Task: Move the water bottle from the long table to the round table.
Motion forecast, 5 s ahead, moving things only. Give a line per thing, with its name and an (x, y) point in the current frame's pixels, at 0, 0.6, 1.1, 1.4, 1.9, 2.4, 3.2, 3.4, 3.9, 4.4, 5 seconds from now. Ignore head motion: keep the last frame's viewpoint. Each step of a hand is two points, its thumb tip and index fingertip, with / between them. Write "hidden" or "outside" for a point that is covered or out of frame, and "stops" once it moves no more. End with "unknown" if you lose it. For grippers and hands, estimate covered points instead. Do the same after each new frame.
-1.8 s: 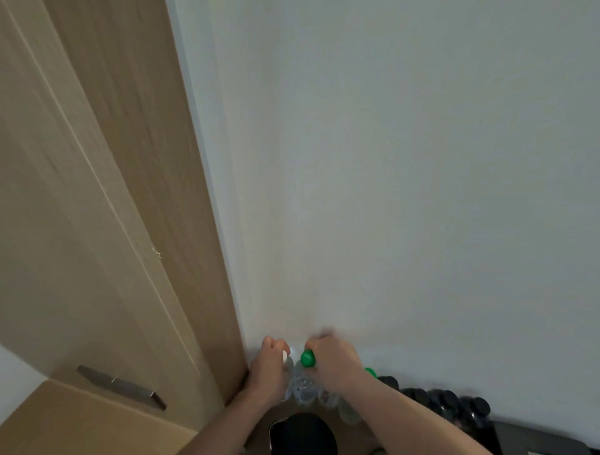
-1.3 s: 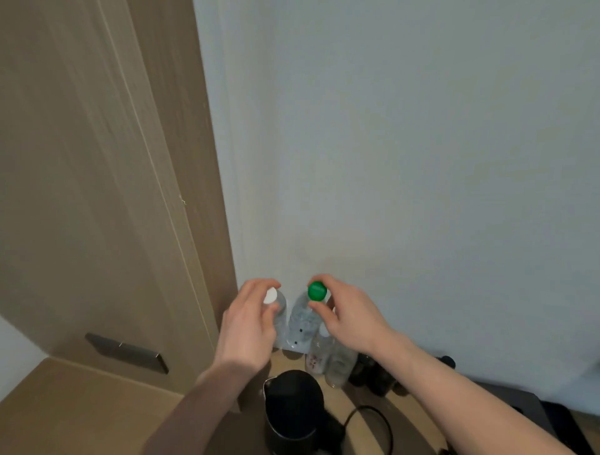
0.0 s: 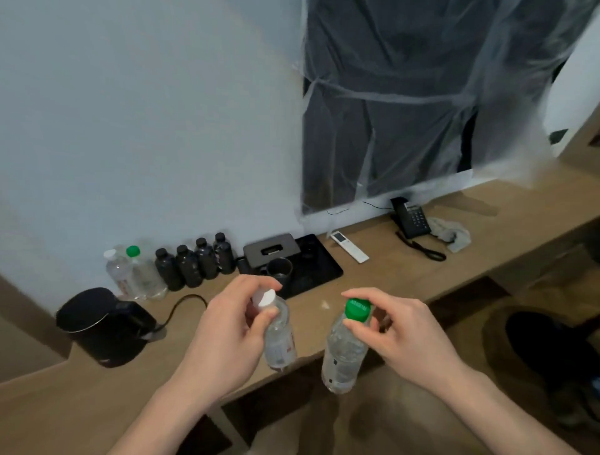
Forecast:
clear water bottle with white cap: (277, 333) (526, 356) (587, 294) outside outside outside outside outside outside stops
clear water bottle with green cap: (346, 349) outside outside outside outside outside outside outside outside outside outside
left hand: (276, 307)/(282, 283) (541, 332)/(560, 317) outside outside outside outside outside outside outside outside outside
right hand: (344, 325)/(340, 294) outside outside outside outside outside outside outside outside outside outside

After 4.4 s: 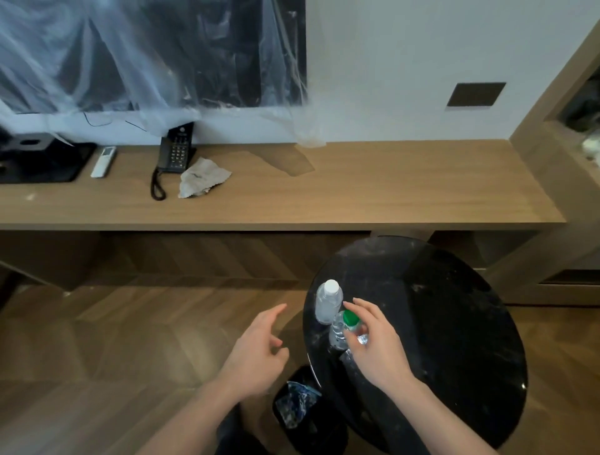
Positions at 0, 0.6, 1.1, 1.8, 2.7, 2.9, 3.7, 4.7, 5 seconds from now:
left hand: (286, 345)/(285, 299) (112, 324)/(109, 279) outside outside outside outside outside outside outside
right hand: (345, 332)/(343, 304) (152, 326)/(165, 287) outside outside outside outside outside outside outside

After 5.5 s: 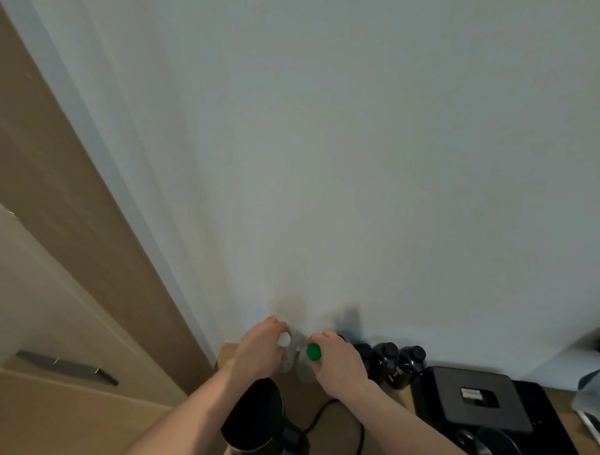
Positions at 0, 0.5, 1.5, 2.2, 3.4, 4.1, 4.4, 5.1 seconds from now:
clear water bottle with white cap: (286, 352) (291, 340) outside hidden hidden hidden hidden hidden
clear water bottle with green cap: (308, 362) (321, 362) outside hidden hidden hidden hidden hidden
left hand: (284, 347)/(287, 338) (296, 330)/(294, 313) outside unknown
right hand: (313, 358)/(308, 346) (324, 342)/(327, 326) outside unknown

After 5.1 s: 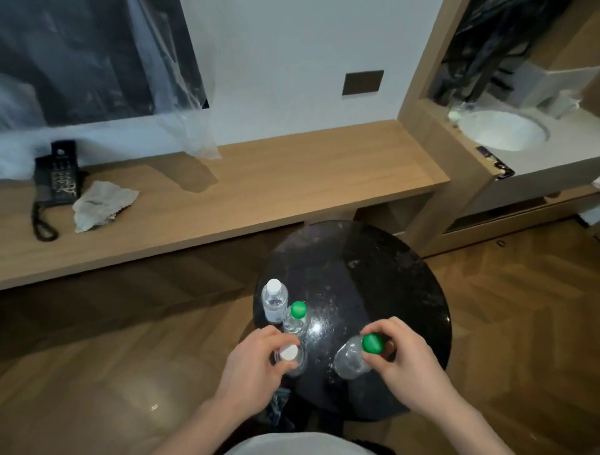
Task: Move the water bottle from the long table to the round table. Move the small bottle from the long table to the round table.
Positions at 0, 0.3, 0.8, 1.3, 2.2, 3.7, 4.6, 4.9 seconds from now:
clear water bottle with white cap: (292, 357) (314, 358) (322, 349) (321, 348) hidden hidden hidden hidden
clear water bottle with green cap: (356, 356) (380, 346) (351, 349) (347, 351) hidden hidden hidden hidden
left hand: (297, 361)/(301, 340) (316, 354)/(321, 336) (319, 349)/(318, 325) (317, 370)/(315, 327) outside outside outside outside
right hand: (364, 358)/(364, 341) (379, 353)/(378, 337) (353, 349)/(350, 335) (351, 356)/(342, 330) outside outside outside outside

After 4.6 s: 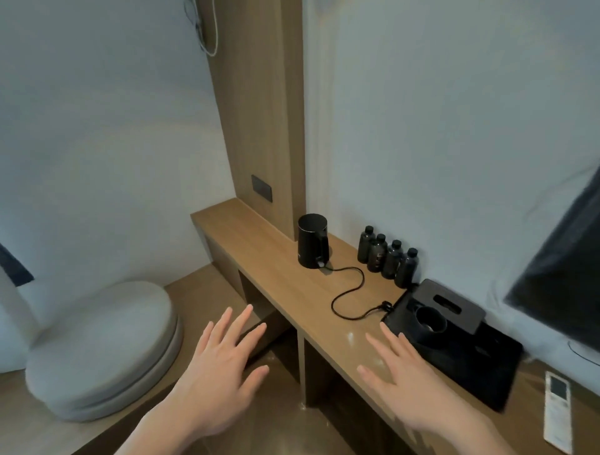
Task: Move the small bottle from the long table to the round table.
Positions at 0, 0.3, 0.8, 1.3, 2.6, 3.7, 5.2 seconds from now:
small dark bottle with black cap: (366, 245) (366, 245) (366, 245) (366, 245) (349, 229) (354, 275) hidden
small dark bottle with black cap: (377, 253) (377, 253) (377, 253) (377, 253) (367, 248) (379, 318) hidden
left hand: (270, 357)/(268, 314) (291, 285)/(287, 256) (340, 235)/(344, 217) (352, 226)/(363, 215) (354, 212)/(348, 209) (360, 259)/(355, 248) unknown
right hand: (355, 362)/(363, 328) (356, 288)/(362, 267) (389, 254)/(400, 241) (370, 238)/(385, 230) (364, 234)/(364, 227) (374, 299)/(378, 282) unknown

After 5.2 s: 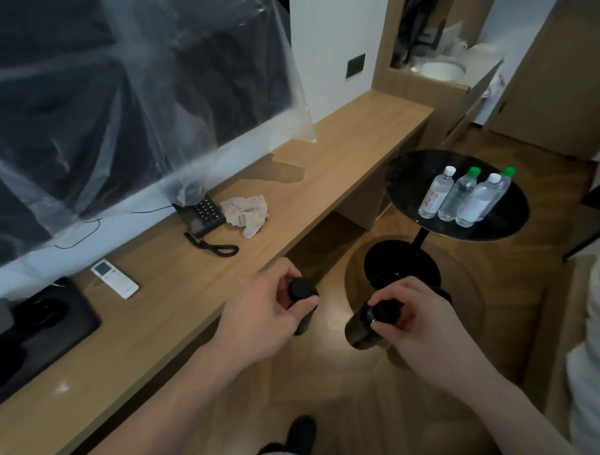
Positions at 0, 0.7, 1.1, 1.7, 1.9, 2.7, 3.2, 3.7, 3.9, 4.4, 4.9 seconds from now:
small dark bottle with black cap: (302, 306) (485, 272) (477, 210) (491, 184) (517, 182) (582, 180) (549, 174) (535, 176) (536, 175) (565, 157) hidden
small dark bottle with black cap: (370, 325) (541, 255) (535, 208) (532, 178) (548, 176) (589, 170) (553, 159) (539, 164) (538, 167) (572, 140) hidden
left hand: (319, 296)/(304, 286) (476, 258)/(463, 253) (481, 209)/(469, 203) (492, 186)/(482, 183) (510, 184)/(502, 182) (574, 183)/(566, 182) (542, 178)/(534, 177) (526, 179)/(517, 181) (528, 180)/(517, 181) (568, 174)/(549, 174) outside
right hand: (373, 329)/(369, 308) (523, 260)/(523, 245) (530, 213)/(530, 197) (526, 185)/(525, 173) (542, 182)/(539, 170) (582, 176)/(581, 167) (547, 169)/(546, 159) (534, 174)/(532, 167) (531, 177)/(529, 170) (562, 154)/(555, 149) outside/(583, 177)

